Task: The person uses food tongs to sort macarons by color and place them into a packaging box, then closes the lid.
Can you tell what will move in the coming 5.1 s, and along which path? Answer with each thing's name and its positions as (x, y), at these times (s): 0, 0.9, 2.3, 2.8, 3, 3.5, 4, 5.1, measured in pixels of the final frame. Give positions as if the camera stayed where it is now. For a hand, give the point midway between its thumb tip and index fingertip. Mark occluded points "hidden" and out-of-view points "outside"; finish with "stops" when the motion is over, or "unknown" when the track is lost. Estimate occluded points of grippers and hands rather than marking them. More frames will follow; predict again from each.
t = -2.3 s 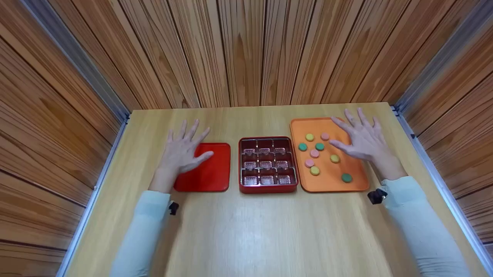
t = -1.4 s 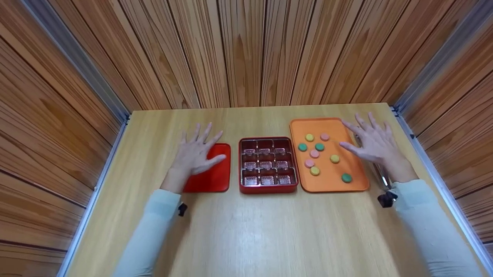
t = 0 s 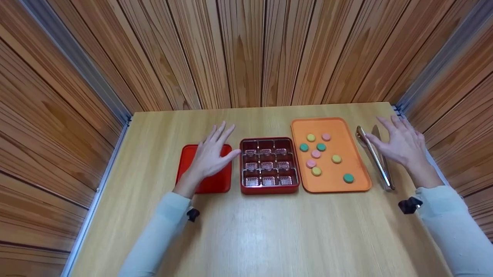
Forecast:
metal food tongs: (377, 158) (377, 158) (377, 158) (375, 156) (375, 156) (378, 152) (380, 146) (381, 140)
left hand: (241, 138) (244, 149) (252, 169) stops
right hand: (375, 127) (376, 135) (376, 148) (379, 152) (378, 151) (382, 150) (386, 149) (386, 141)

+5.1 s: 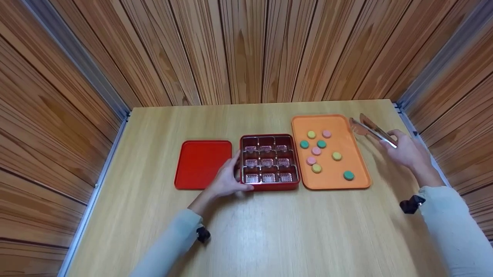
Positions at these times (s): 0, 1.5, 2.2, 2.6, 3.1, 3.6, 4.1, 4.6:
metal food tongs: (383, 137) (351, 132) (348, 135) (348, 135) (348, 135) (350, 132) (350, 128) (337, 126)
pink macaron: (327, 133) (327, 133) (327, 133) (327, 133) (326, 132) (328, 127) (327, 122) hidden
right hand: (387, 138) (357, 134) (356, 138) (356, 140) (355, 140) (357, 136) (356, 133) (343, 129)

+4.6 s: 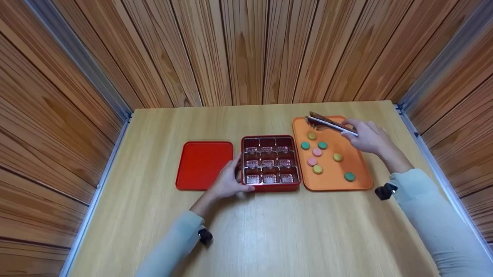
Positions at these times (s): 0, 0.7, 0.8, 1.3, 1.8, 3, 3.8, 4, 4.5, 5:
metal food tongs: (337, 127) (316, 127) (312, 128) (297, 131) (283, 136) (273, 142) (271, 142) (274, 141) (291, 139) (310, 141)
right hand: (344, 130) (324, 130) (320, 131) (306, 134) (292, 138) (280, 144) (280, 144) (282, 143) (299, 142) (319, 144)

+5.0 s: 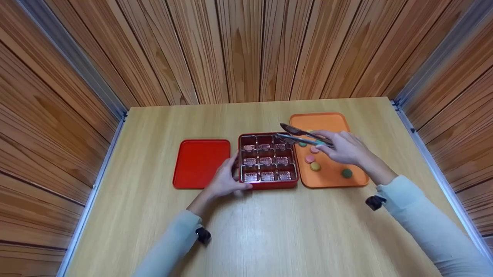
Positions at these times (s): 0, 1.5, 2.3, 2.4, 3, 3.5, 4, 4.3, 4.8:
metal food tongs: (307, 138) (333, 148) (335, 149) (335, 149) (336, 149) (338, 145) (338, 138) (333, 136) (317, 134)
pink macaron: (314, 149) (314, 149) (314, 149) (314, 149) (315, 148) (314, 141) (313, 133) hidden hidden
right hand: (317, 141) (343, 153) (343, 153) (344, 153) (344, 154) (345, 150) (345, 143) (341, 140) (326, 138)

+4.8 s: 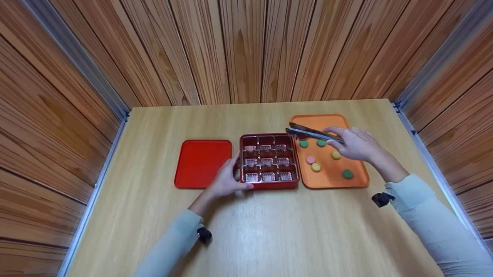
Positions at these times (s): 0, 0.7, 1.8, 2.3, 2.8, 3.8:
metal food tongs: (318, 135) (294, 139) (275, 151) (273, 154) (273, 154) (289, 144)
right hand: (327, 139) (303, 142) (285, 152) (283, 155) (283, 155) (299, 147)

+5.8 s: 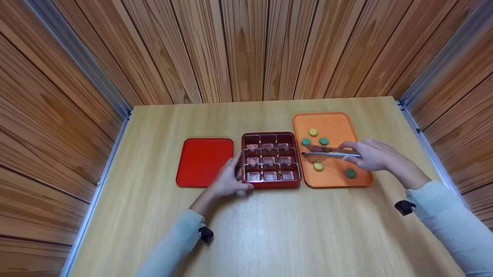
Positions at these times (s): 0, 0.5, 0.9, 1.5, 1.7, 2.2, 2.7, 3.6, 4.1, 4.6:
metal food tongs: (336, 152) (336, 151) (337, 152) (338, 152) (340, 148) (339, 140) (328, 138) (298, 148) (286, 155) (277, 162)
right hand: (343, 156) (344, 155) (345, 156) (347, 156) (347, 153) (348, 146) (337, 143) (309, 152) (297, 158) (289, 165)

